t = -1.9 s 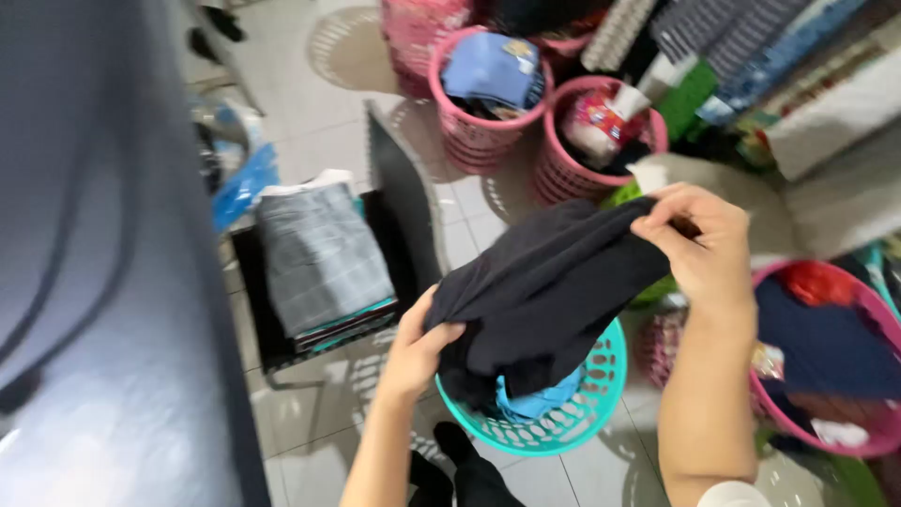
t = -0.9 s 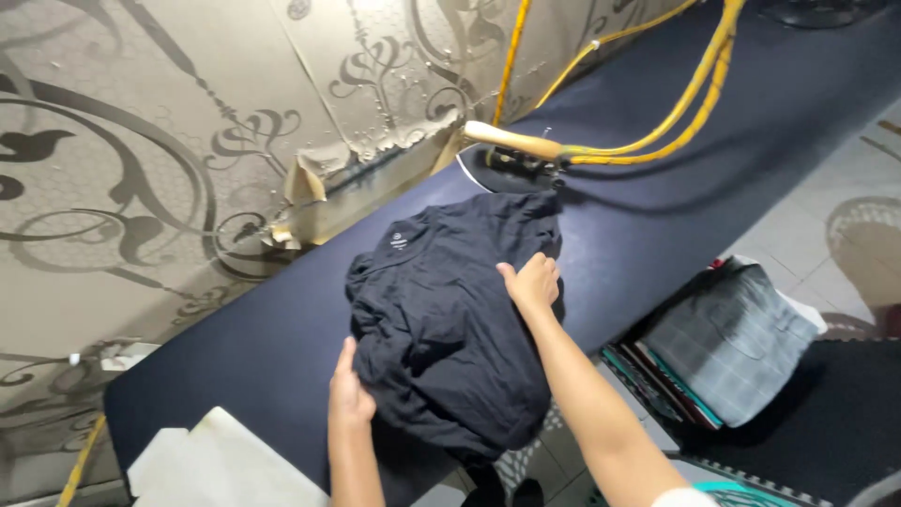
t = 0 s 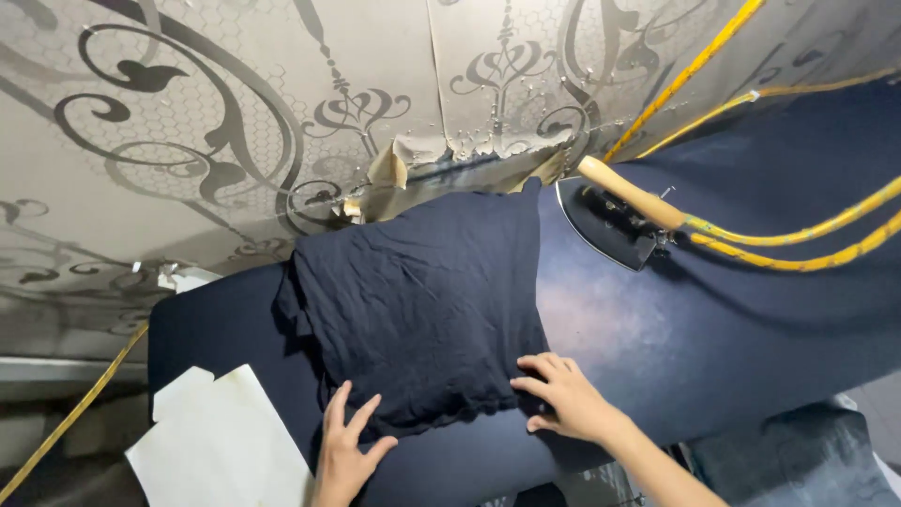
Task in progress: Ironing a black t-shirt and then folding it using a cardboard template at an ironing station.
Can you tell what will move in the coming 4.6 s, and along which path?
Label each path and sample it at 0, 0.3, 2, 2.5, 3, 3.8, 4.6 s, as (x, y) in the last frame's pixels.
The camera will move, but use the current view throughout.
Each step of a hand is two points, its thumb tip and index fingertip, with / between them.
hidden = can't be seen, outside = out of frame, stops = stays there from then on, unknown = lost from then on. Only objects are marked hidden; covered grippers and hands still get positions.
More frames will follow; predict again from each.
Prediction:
black t-shirt: (422, 310) (442, 303) (484, 359) (490, 360) (486, 392) (479, 384) (502, 361)
left hand: (380, 434)/(373, 391) (341, 420)/(343, 410) unknown
right hand: (530, 429)/(515, 385) (583, 329)/(587, 321) (757, 428)/(745, 426) (644, 311)/(647, 314) (649, 378)/(665, 367) (534, 225)/(534, 213) (648, 277)/(666, 242)

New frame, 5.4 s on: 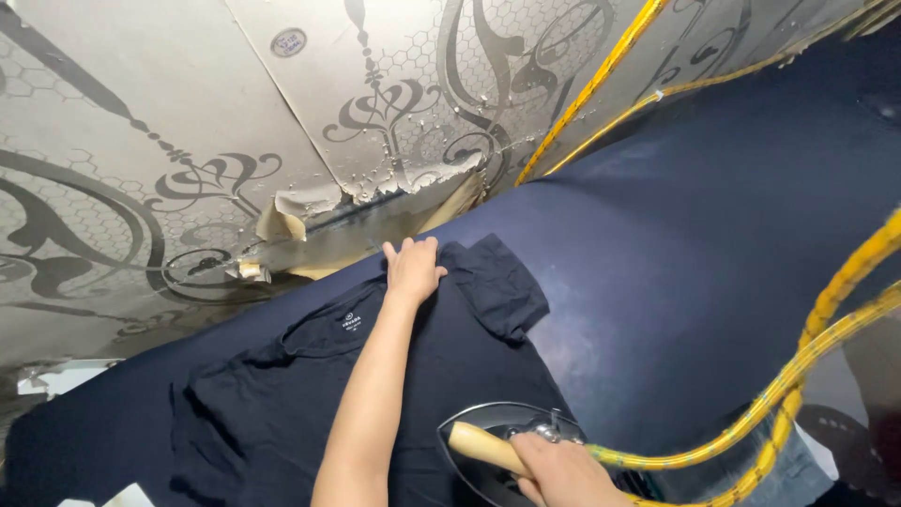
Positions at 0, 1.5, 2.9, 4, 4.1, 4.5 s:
black t-shirt: (401, 430) (382, 457) (351, 434) (387, 448) (385, 445) (380, 437)
steam iron with wooden handle: (510, 453) (421, 293) (370, 331) (286, 387) (272, 377) (258, 369)
left hand: (445, 268)/(432, 241) (251, 390)/(236, 381) (296, 305)/(285, 308) (188, 424)/(174, 425) (172, 434)/(160, 448) (135, 463)/(136, 465)
right hand: (526, 472)/(520, 438) (417, 293)/(433, 282) (351, 333)/(379, 320) (262, 401)/(278, 379) (243, 384)/(262, 365) (222, 362)/(243, 343)

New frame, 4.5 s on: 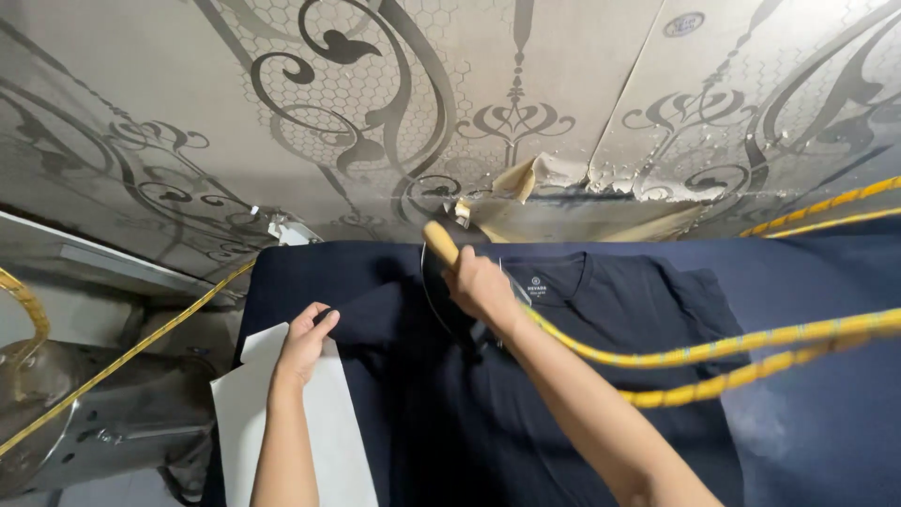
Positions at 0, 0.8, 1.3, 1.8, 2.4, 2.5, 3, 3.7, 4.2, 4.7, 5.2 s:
black t-shirt: (528, 394) (548, 408) (539, 414) (541, 383) (524, 394) (520, 390) (537, 409) (518, 413) (516, 400) (522, 414) (540, 389)
steam iron with wooden handle: (460, 286) (576, 305) (457, 325) (479, 412) (645, 405) (635, 405) (427, 437) (806, 457) (824, 399) (843, 409) (843, 409)
left hand: (338, 313)/(335, 315) (343, 328)/(330, 327) (395, 426)/(385, 430) (382, 461)/(374, 462) (393, 378)/(371, 365) (382, 379)/(362, 366) (367, 370)/(353, 363) (432, 295)/(404, 269) (397, 331)/(352, 329) (411, 364)/(382, 356) (667, 262)/(664, 253)
right hand: (444, 267)/(465, 259) (572, 308)/(589, 293) (437, 325)/(460, 320) (441, 402)/(464, 390) (628, 400)/(643, 403) (619, 402)/(636, 408) (397, 451)/(419, 429) (822, 465)/(883, 469) (836, 368)/(880, 373) (694, 328)/(700, 329) (674, 328)/(683, 328)

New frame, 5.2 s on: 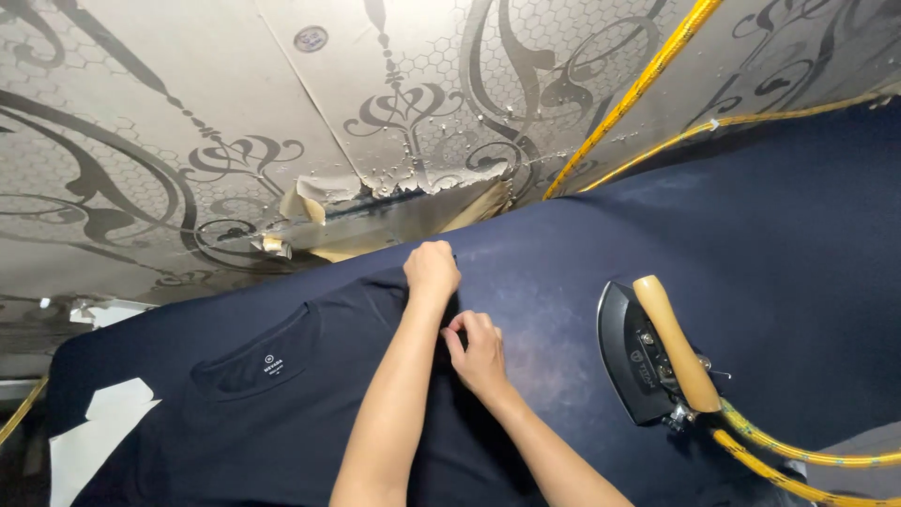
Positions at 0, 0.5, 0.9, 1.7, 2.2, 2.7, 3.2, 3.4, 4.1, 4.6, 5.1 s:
black t-shirt: (324, 430) (315, 427) (322, 441) (295, 461) (302, 476) (279, 482) (279, 490) (275, 497) (293, 486) (276, 496) (447, 469)
steam iron with wooden handle: (657, 352) (657, 352) (657, 352) (657, 352) (652, 363) (447, 319) (413, 312) (421, 320) (578, 363) (618, 323) (618, 323)
left hand: (446, 265)/(445, 258) (427, 233)/(423, 227) (466, 356)/(434, 326) (404, 326)/(375, 298) (459, 382)/(428, 333) (491, 505)/(485, 462) outside outside outside outside (337, 451)/(296, 408)
right hand: (452, 331)/(460, 329) (458, 345)/(468, 326) (479, 298)/(471, 292) (453, 312)/(455, 263) (651, 360)/(669, 345) (432, 328)/(446, 311) (391, 295)/(404, 284) (402, 313)/(413, 301) (578, 374)/(596, 338) (454, 337)/(484, 311) (642, 389)/(661, 395)

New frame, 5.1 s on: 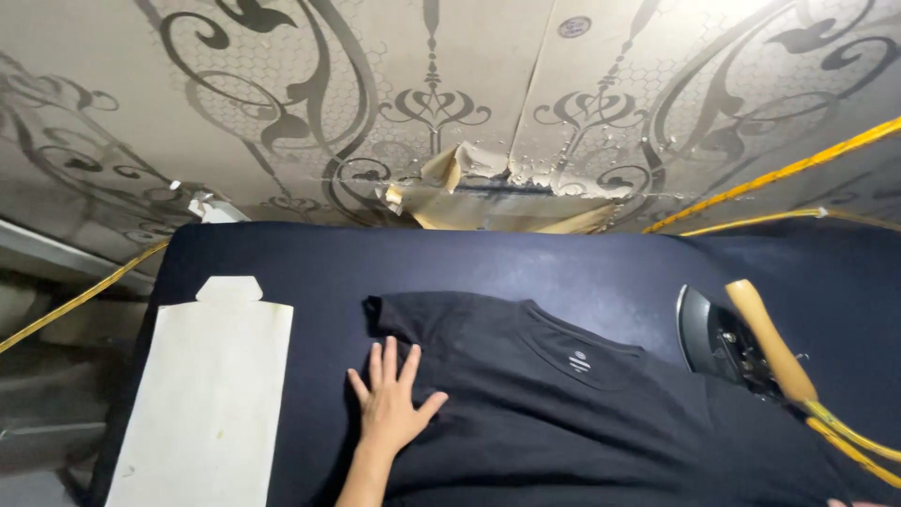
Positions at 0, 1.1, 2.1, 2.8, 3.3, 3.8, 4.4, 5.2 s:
black t-shirt: (542, 437) (530, 444) (527, 455) (512, 437) (533, 437) (525, 459) (585, 477) outside
steam iron with wooden handle: (743, 345) (743, 345) (729, 342) (419, 313) (393, 350) (410, 322) (745, 308) (756, 310)
left hand: (436, 393)/(406, 342) (426, 332)/(415, 294) (398, 367)/(369, 374) (394, 420)/(370, 418) (447, 481)/(429, 474) outside (517, 440)/(509, 440) outside/(687, 498)
right hand: (745, 413)/(761, 423) (524, 357)/(542, 315) (717, 341)/(729, 312) (405, 305)/(419, 290) (375, 340)/(388, 326) (406, 317)/(408, 310) (725, 295)/(760, 282) (663, 501)/(599, 429)

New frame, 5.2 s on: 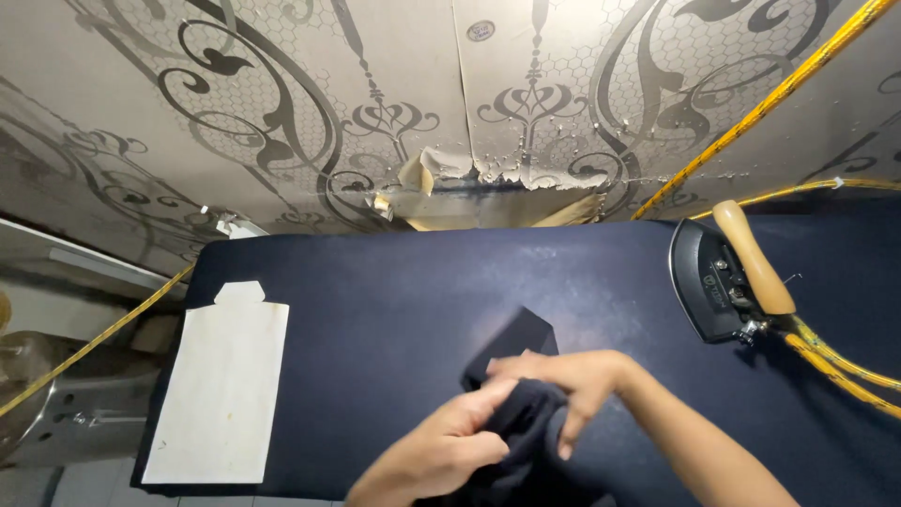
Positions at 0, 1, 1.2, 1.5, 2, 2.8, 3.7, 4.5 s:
black t-shirt: (521, 430) (444, 283) (447, 342) (452, 343) (454, 393) (448, 376) (453, 384) (453, 391)
steam iron with wooden handle: (728, 277) (728, 277) (728, 277) (728, 277) (728, 277) (728, 277) (721, 283) (311, 356)
left hand: (504, 468)/(544, 417) (284, 386)/(287, 367) (318, 429)/(312, 418) (334, 353)/(312, 343) (308, 451)/(298, 450) (376, 304)/(352, 277) (307, 450)/(286, 445) (278, 464)/(277, 474)
right hand: (559, 439)/(501, 373) (702, 360)/(681, 336) (658, 483)/(658, 442) (638, 413)/(675, 404) outside (538, 297)/(558, 260) (727, 280)/(749, 279) (305, 349)/(314, 335)

